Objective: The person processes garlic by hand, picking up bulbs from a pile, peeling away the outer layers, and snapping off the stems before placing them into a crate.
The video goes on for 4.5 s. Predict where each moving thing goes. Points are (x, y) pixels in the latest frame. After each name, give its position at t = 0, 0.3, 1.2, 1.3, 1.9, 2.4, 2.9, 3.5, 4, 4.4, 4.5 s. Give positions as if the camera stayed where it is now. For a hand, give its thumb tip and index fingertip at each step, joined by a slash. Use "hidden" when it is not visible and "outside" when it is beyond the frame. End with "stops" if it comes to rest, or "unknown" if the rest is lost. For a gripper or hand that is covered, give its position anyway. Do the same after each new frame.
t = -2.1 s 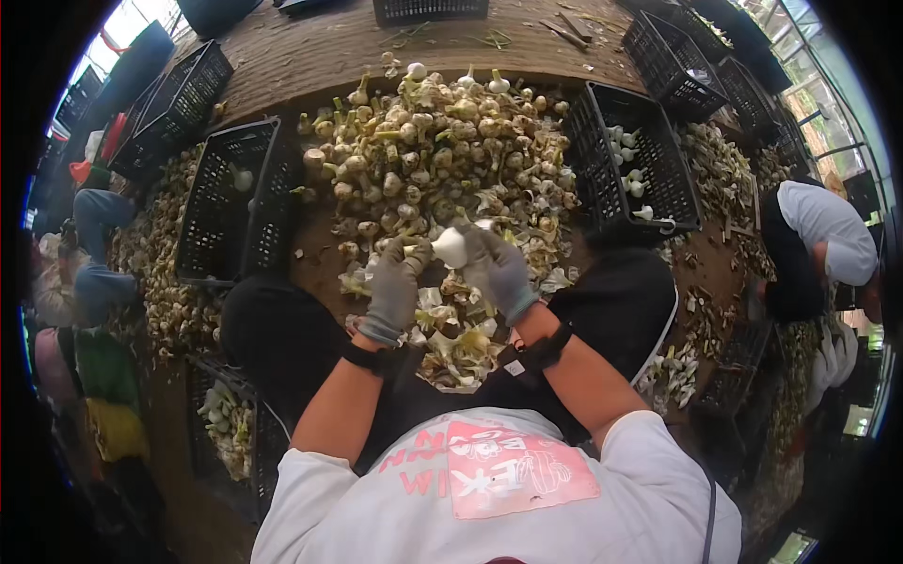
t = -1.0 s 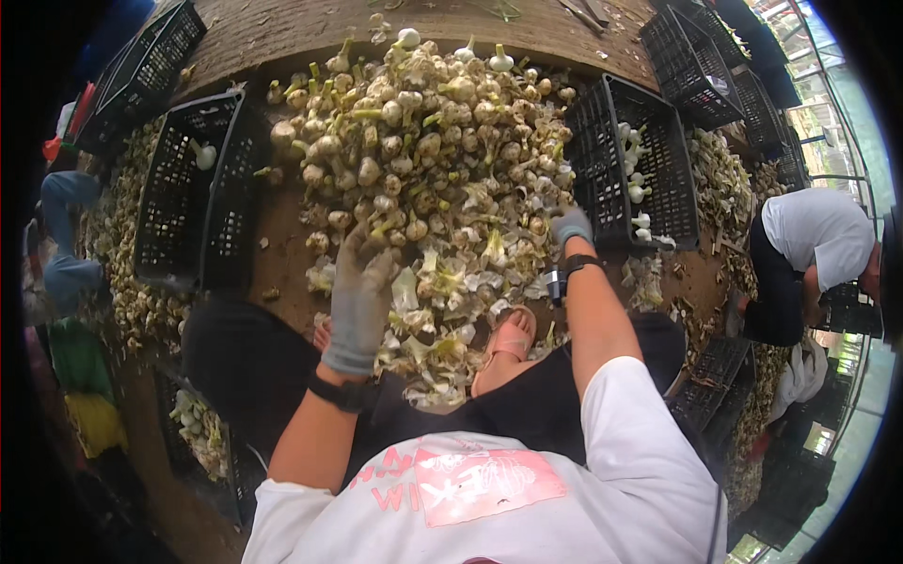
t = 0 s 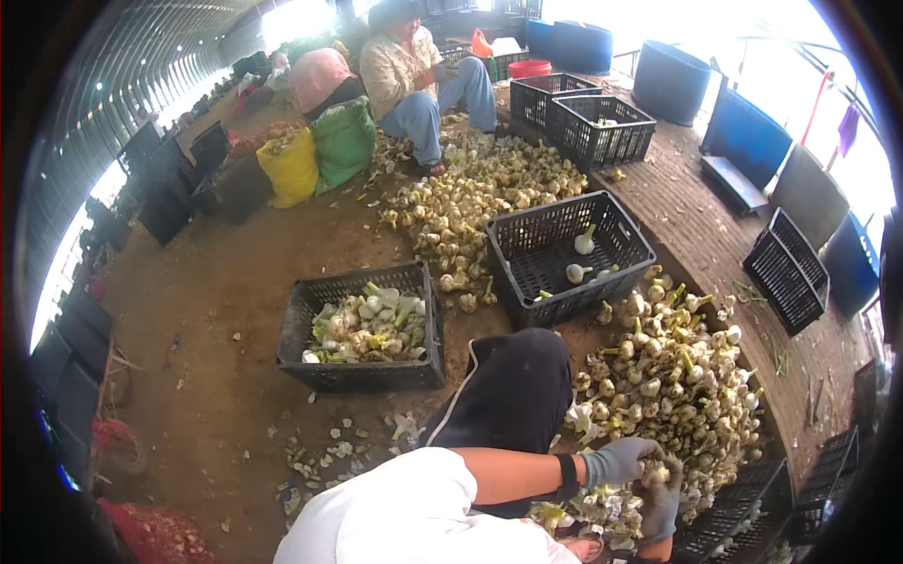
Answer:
garlic bulb with green stem: (655, 472) (650, 475) (631, 453) (642, 451) (658, 434) (650, 459) (660, 453) (665, 450) (666, 433) (663, 466) (663, 470)
left hand: (632, 467)/(653, 453) (641, 447)/(652, 434) (622, 424)/(633, 420) (632, 435)/(650, 417) (630, 429)/(642, 405) (610, 459)/(630, 437) (581, 465)/(605, 439) (632, 457)/(646, 428) (637, 435)/(652, 421) (625, 466)/(655, 468) (628, 472)/(654, 475)
right hand: (640, 478)/(653, 460) (649, 473)/(651, 466) (615, 455)/(622, 456) (628, 458)/(637, 461) (633, 444)/(652, 434) (642, 440)/(658, 430) (651, 447)/(663, 435) (650, 451)/(661, 439) (642, 470)/(650, 460) (657, 478)/(652, 479) (653, 481)/(650, 484)

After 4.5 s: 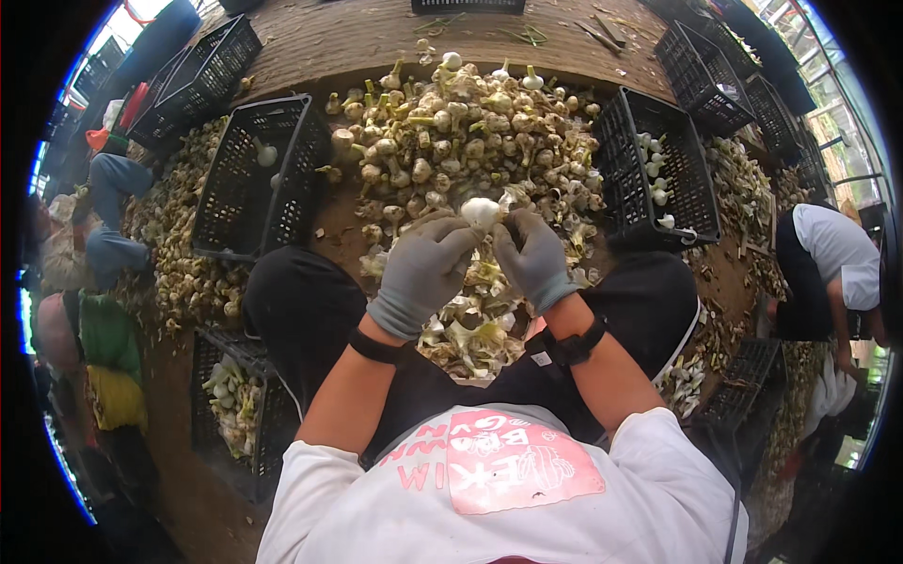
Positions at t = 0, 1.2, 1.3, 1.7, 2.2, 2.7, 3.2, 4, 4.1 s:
garlic bulb with green stem: (480, 213) (508, 223) (516, 216) (508, 233) (505, 232) (500, 234) (491, 225) (461, 254) (462, 255)
left hand: (447, 255)/(470, 229) (472, 242)/(485, 229) (452, 217)/(455, 196) (466, 205)/(481, 194) (477, 212)/(479, 187) (470, 217)/(474, 193) (463, 236)/(455, 200) (444, 229)/(447, 194) (446, 230)/(449, 195)
right hand: (487, 229)/(496, 230) (509, 233)/(502, 204) (510, 236)/(518, 194) (498, 247)/(509, 226) (506, 242)/(504, 230) (500, 242)/(494, 240) (483, 240)/(496, 202) (494, 217)/(460, 207) (496, 220)/(461, 210)

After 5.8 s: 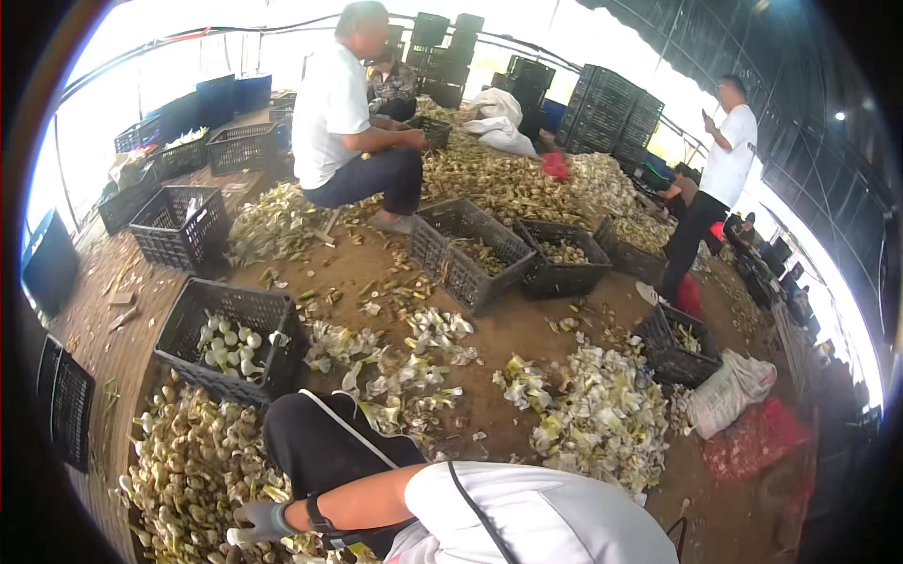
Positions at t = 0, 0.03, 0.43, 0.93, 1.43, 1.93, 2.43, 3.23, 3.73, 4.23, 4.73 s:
garlic bulb with green stem: (238, 536) (238, 534) (239, 536) (226, 522) (230, 534) (232, 539) (214, 551) (234, 540) (232, 543) (255, 539) (207, 404)
left hand: (227, 542)/(213, 532) (227, 541)/(213, 531) (228, 549)/(213, 539) (228, 548)/(219, 542) (239, 556)/(232, 552) (245, 557)/(238, 553) outside (241, 558)/(238, 557) outside/(233, 560) (273, 554)/(259, 540) outside/(333, 546)
right hand: (225, 529)/(245, 522) (225, 530)/(246, 522) (238, 533)/(243, 522) (245, 509)/(236, 497) (237, 527)/(243, 521) (238, 537)/(233, 533) (260, 521)/(259, 507) (243, 544)/(238, 530) (232, 497)/(232, 491) (242, 529)/(226, 530) (203, 415)/(204, 407)

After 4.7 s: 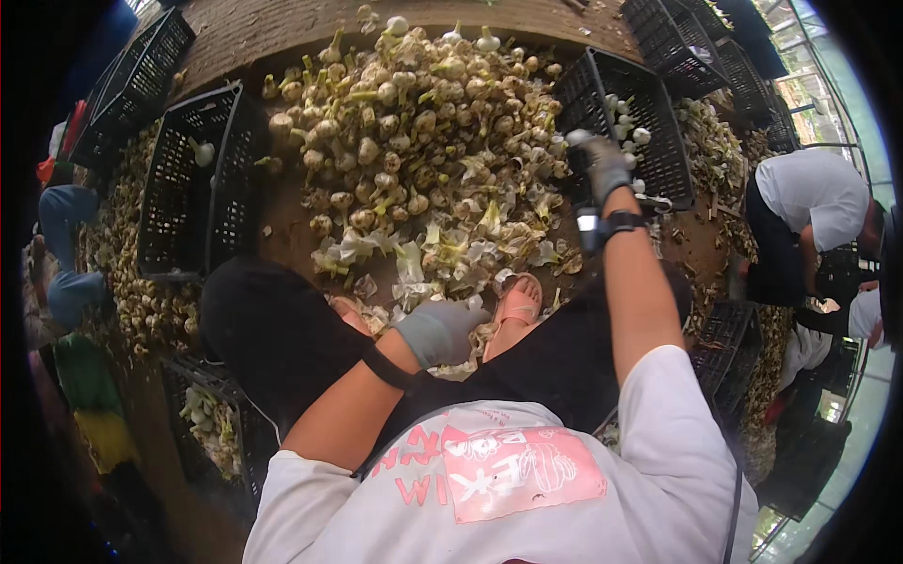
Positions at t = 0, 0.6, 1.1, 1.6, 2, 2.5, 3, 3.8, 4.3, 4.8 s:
garlic bulb with long green stem: hidden hidden (498, 223) (504, 212) (500, 248) (472, 244) (473, 235) (494, 279) (487, 226) (439, 197)
left hand: (457, 344)/(473, 322) (458, 357)/(470, 328) (448, 353)/(463, 324) (440, 290)/(443, 234) (460, 250)/(459, 228) (428, 216)/(444, 209) (444, 229)/(444, 189) (408, 224)/(416, 209) (467, 245)/(479, 228) (405, 204)/(410, 198)
right hand: (570, 136)/(569, 132) (453, 312)/(450, 305) (470, 233)/(487, 221) (497, 223)/(494, 198) (498, 272)/(492, 224) (464, 264)/(469, 246) (479, 249)/(487, 231) (504, 242)/(454, 222) (494, 210)/(492, 191) (458, 285)/(447, 249)

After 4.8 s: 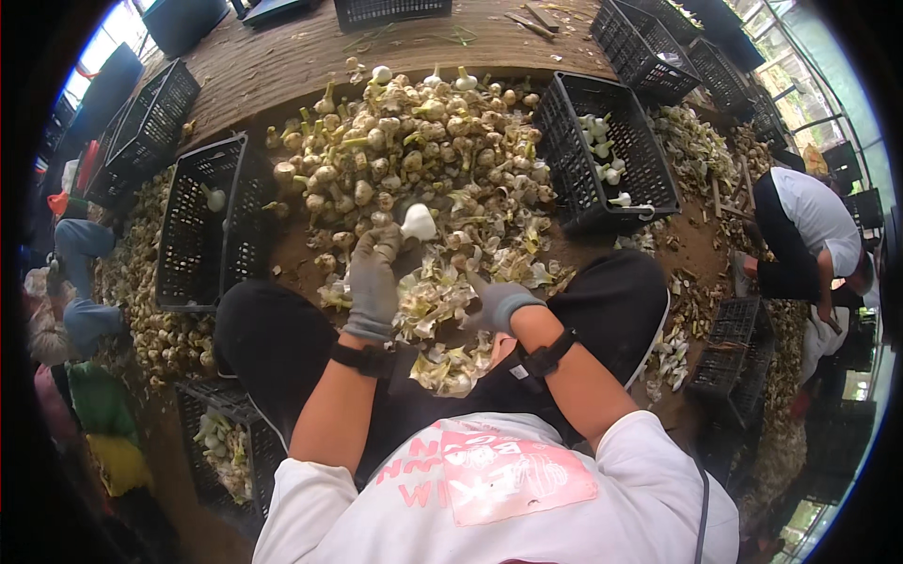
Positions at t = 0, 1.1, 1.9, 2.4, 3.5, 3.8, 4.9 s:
garlic bulb with thin green stem: hidden (468, 247) (439, 272) (447, 248) (435, 245) (458, 245) (468, 251)
left hand: (387, 231)/(392, 226) (455, 365)/(463, 333) (414, 280)/(419, 256) (391, 256)/(397, 240) (413, 246)/(414, 214) (420, 257)/(434, 240) (439, 277)/(463, 247)
right hand: (443, 301)/(433, 272) (453, 269)/(456, 251) (452, 264)/(436, 240) (436, 256)/(440, 227) (435, 260)/(444, 233) (470, 235)/(449, 228) (474, 226)/(470, 205)

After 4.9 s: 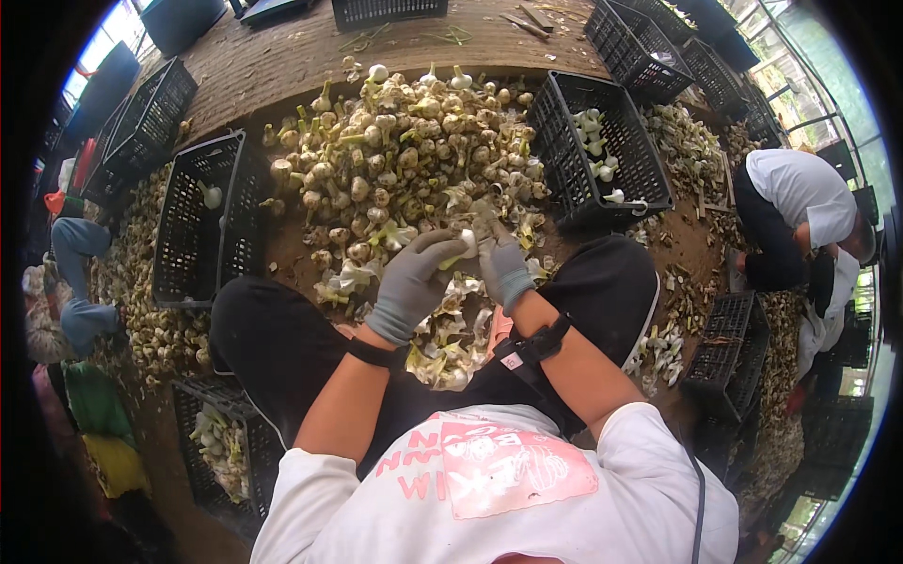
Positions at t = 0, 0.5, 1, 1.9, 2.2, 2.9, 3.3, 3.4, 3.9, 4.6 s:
garlic bulb with thin green stem: (463, 244) (409, 211) (435, 239) (450, 247) (451, 257) hidden hidden hidden hidden hidden
unpeeled garlic bulb: hidden hidden hidden hidden hidden hidden hidden hidden (431, 279) (435, 248)
left hand: (434, 270)/(458, 240) (381, 222)/(381, 211) (411, 246)/(409, 234) (419, 250)/(428, 237) (423, 262)/(428, 243) (461, 375)/(472, 357) (454, 386)/(465, 373) (451, 388)/(463, 376) (417, 321)/(422, 285) (396, 274)/(401, 252)
right hand: (468, 220)/(465, 200) (443, 297)/(442, 274) (435, 262)/(446, 241) (457, 245)/(458, 238) (448, 276)/(445, 224) (424, 307)/(413, 280) (442, 378)/(441, 376) (443, 350)/(446, 346) (426, 289)/(417, 281) (442, 247)/(420, 240)

